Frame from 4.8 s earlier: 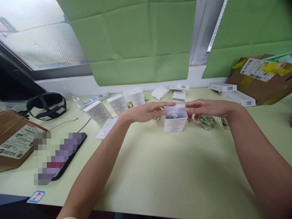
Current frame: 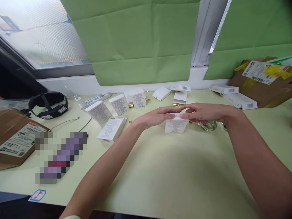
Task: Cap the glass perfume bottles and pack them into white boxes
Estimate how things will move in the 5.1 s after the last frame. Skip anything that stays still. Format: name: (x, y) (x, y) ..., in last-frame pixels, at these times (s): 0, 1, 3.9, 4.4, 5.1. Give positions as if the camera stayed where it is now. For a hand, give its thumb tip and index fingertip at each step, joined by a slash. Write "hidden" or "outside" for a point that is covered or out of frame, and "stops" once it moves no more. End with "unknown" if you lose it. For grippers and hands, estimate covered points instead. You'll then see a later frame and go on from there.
white perfume box with printed text: (176, 124) (176, 125) (127, 108) stops
white perfume box with rose picture: (241, 101) (241, 101) hidden (176, 119) (168, 128)
round glass perfume bottle with pink flowers: hidden hidden (159, 113) (154, 108) (156, 109)
left hand: (177, 116)/(184, 110) (179, 117)/(186, 111) (163, 124)/(157, 111) (155, 111)/(153, 111) (162, 118)/(161, 114)

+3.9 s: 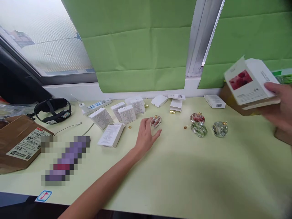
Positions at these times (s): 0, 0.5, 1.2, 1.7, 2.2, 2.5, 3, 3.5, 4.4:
white perfume box with rose picture: hidden (170, 126) (163, 134) (168, 125) (169, 123) stops
round glass perfume bottle with pink flowers: (156, 121) (152, 116) stops
left hand: (159, 130)/(154, 119) (152, 118)/(151, 118) (158, 125)/(158, 122) (160, 129)/(153, 117) (169, 140)/(168, 126) (168, 140)/(168, 127) stops

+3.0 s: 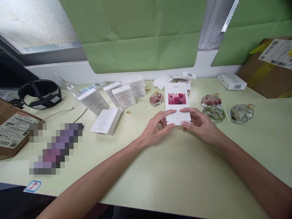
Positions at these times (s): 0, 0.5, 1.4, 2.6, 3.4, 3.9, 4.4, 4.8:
left hand: (174, 125)/(176, 112) (174, 125)/(177, 112) (174, 125)/(178, 112) (173, 123)/(177, 112) (173, 124)/(177, 113) (175, 125)/(177, 113) (174, 125)/(177, 114) (174, 126)/(179, 117)
right hand: (183, 123)/(180, 113) (184, 123)/(181, 113) (184, 122)/(181, 113) (184, 124)/(180, 112) (184, 124)/(180, 113) (185, 120)/(182, 113) (184, 122)/(183, 105) (182, 126)/(180, 112)

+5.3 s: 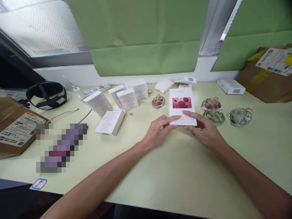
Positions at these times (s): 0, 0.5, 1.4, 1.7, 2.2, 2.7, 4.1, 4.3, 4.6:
white perfume box with rose picture: (182, 107) (181, 107) (175, 120) (177, 122) (175, 118) (169, 114) (166, 108) (167, 109) (168, 106)
plain white cardboard insert: (186, 86) (186, 86) (186, 86) (186, 86) (186, 86) (180, 88) hidden (201, 119) (195, 120)
white box with barcode: (186, 80) (186, 80) (186, 80) (186, 80) (186, 80) (183, 80) (182, 86) stops
left hand: (176, 127)/(180, 117) (173, 125)/(178, 115) (180, 134)/(170, 108) (182, 138)/(173, 110) (180, 135)/(166, 105) (173, 130)/(165, 104) (164, 115)/(157, 101) (163, 117)/(156, 101) (162, 118)/(155, 103)
right hand: (184, 127)/(182, 113) (188, 124)/(181, 113) (179, 139)/(179, 111) (176, 143)/(175, 114) (192, 93)/(188, 83) (183, 97)/(180, 91) unknown

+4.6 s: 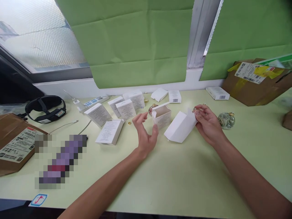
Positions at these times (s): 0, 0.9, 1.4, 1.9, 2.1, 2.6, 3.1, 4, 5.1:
white perfume box with rose picture: (162, 117) (162, 117) (162, 120) (165, 126) (166, 128) stops
plain white cardboard insert: (181, 127) (180, 127) (183, 98) (168, 95) (164, 105) (162, 105) (160, 111) (160, 111) (165, 113)
left hand: (158, 126)/(151, 113) (180, 145)/(169, 118) (159, 122)/(157, 111) (161, 127)/(157, 115) (162, 127)/(158, 115) (163, 129)/(158, 115) (163, 128)/(158, 116) (159, 122)/(159, 114) (159, 122)/(158, 112)
right hand: (195, 112)/(195, 109) (173, 139)/(171, 120) (184, 110)/(180, 101) (178, 107)/(167, 97) (176, 112)/(164, 102) (173, 111)/(164, 104) (170, 116)/(173, 114) (172, 118)/(165, 110) unknown

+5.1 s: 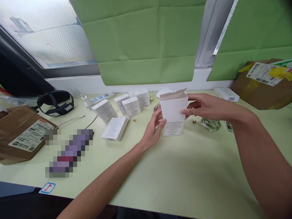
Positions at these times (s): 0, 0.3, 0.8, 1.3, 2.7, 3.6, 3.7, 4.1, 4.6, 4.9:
white perfume box with rose picture: (173, 128) (174, 128) (175, 127) (174, 127) (174, 126) (163, 130) (163, 131) (165, 137) stops
left hand: (165, 121)/(165, 110) (166, 122)/(166, 111) (167, 123)/(166, 111) (167, 122)/(167, 112) (167, 125)/(171, 122) (161, 117)/(159, 120) (162, 119)/(159, 122) (162, 119)/(162, 120) stops

